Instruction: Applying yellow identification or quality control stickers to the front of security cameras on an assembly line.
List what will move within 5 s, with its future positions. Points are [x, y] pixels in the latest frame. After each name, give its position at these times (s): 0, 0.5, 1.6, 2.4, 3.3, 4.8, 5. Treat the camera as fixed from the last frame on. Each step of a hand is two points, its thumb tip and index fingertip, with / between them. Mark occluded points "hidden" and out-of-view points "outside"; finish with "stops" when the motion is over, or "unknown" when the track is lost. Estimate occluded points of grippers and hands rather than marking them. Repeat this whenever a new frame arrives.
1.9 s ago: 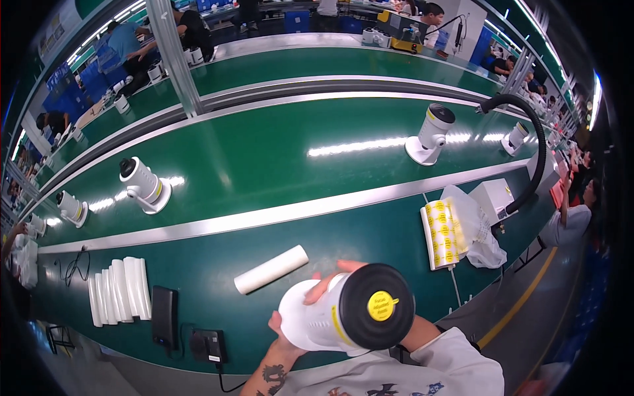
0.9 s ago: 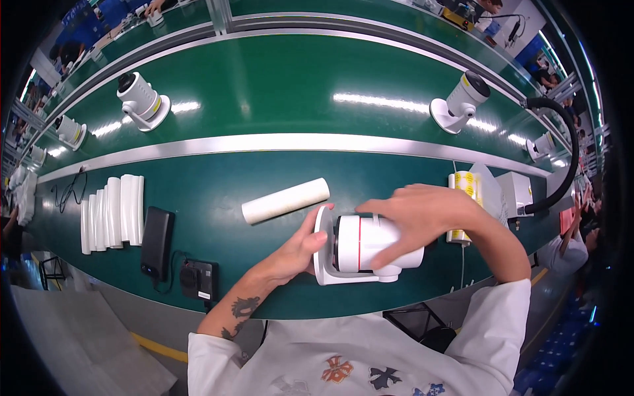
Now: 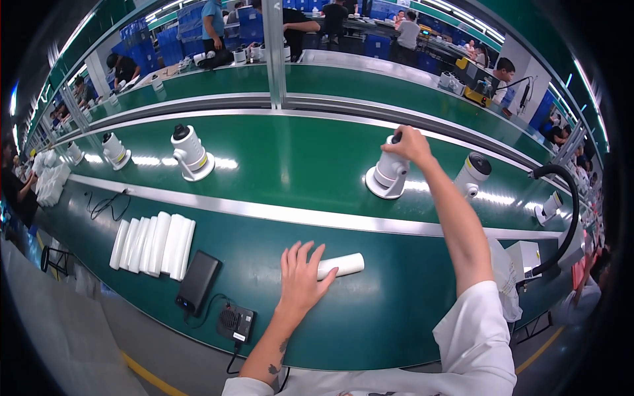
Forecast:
white security camera with black face: [390, 168] [365, 163] stops
white security camera with black face: [472, 176] [472, 176] [377, 316] [397, 297] stops
rolled white sheet of yellow stickers: [329, 268] [334, 268] [372, 245] [382, 224] [382, 246] [385, 235] [393, 231]
left hand: [332, 266]/[322, 247] [327, 281]/[327, 261] [352, 240]/[363, 242] [369, 224]/[363, 221] [377, 250]/[378, 226] [389, 248]/[387, 215] [383, 241]/[381, 218]
right hand: [384, 150]/[399, 137] [464, 167]/[492, 162] [387, 341]/[396, 288] [401, 226]/[407, 196] [400, 240]/[398, 226] [390, 250]/[391, 215] [407, 224]/[423, 199]

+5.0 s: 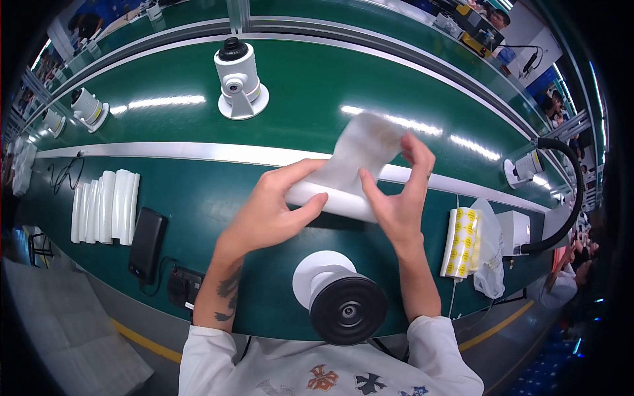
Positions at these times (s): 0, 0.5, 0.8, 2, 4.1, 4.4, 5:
rolled white sheet of yellow stickers: [347, 183] [323, 175] [334, 174] [330, 197] [311, 232] stops
left hand: [329, 198]/[330, 164] [294, 144]/[298, 139] [305, 150]/[318, 141] [333, 197]/[316, 183] [324, 326]/[343, 322] [347, 347]/[354, 322] [366, 312]/[376, 246]
right hand: [370, 174]/[395, 141] [356, 219]/[345, 185] [349, 210]/[350, 180] [401, 214]/[410, 212] unknown

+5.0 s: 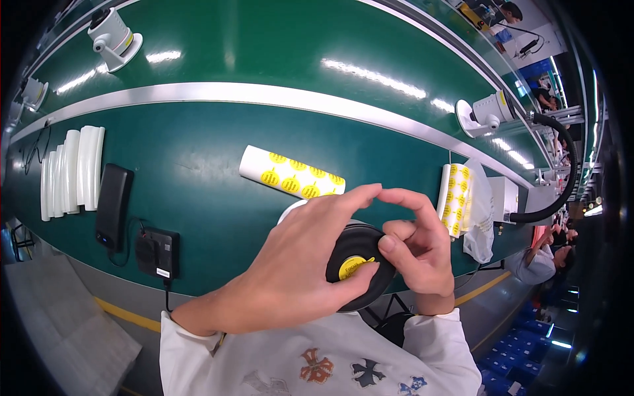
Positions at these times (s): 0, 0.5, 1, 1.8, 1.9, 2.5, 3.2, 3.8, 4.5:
white security camera with black face: [345, 257] [340, 259] [344, 259] [372, 259] [378, 265] [368, 252] [377, 225] [344, 40] outside
rolled white sheet of yellow stickers: [293, 175] [293, 175] [293, 175] [293, 175] [293, 175] [293, 175] [293, 175] [293, 175] [320, 134]
left hand: [362, 272]/[376, 194] [340, 272]/[372, 203] [356, 279]/[369, 199] [259, 247]/[304, 188] [259, 237]/[312, 183] [337, 229]/[338, 187] [316, 224]/[330, 153] [299, 157]/[297, 123] [302, 148]/[289, 129]
right hand: [380, 241]/[382, 195] [376, 240]/[377, 190] [359, 282]/[379, 194] [431, 242]/[408, 174] [440, 291]/[402, 226] [352, 282]/[383, 240] [407, 248]/[396, 188] [329, 29]/[346, 12] [485, 134]/[499, 72]

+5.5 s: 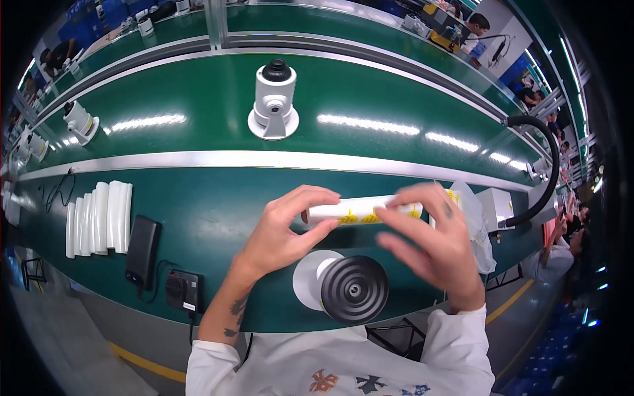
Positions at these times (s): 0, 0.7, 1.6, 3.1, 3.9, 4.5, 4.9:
white security camera with black face: [342, 286] [342, 286] [348, 283] [356, 285] [357, 286] [353, 286] [370, 269]
rolled white sheet of yellow stickers: [363, 211] [329, 222] [322, 234] stops
left hand: [333, 223]/[334, 203] [310, 221]/[300, 206] [343, 315]/[343, 291] [369, 290]/[371, 234] [366, 289]/[380, 242] [348, 292]/[342, 223] [297, 274]/[309, 232]
right hand: [380, 257]/[376, 222] [391, 258]/[394, 251] [379, 288]/[389, 286] [375, 267]/[373, 228] [375, 269]/[371, 236] [374, 324]/[350, 247] [392, 256]/[383, 230]

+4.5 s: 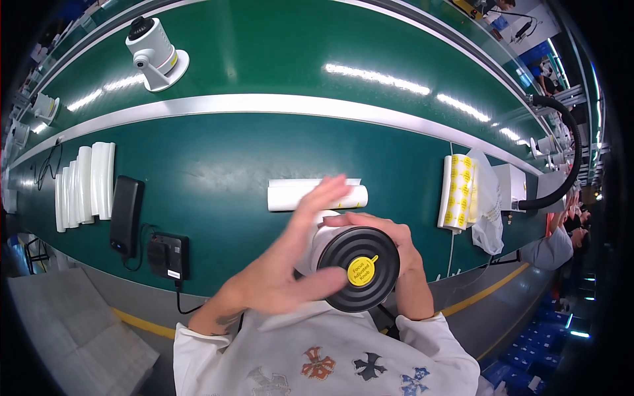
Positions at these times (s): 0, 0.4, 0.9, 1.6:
white security camera with black face: [347, 261] [370, 244] [370, 250] [357, 235]
left hand: [339, 275]/[339, 188] [280, 247]/[302, 190] [264, 225]/[324, 188] [308, 194]/[323, 187]
right hand: [367, 305]/[348, 214] [397, 234]/[388, 198] [440, 263]/[414, 182] [336, 270]/[362, 205]

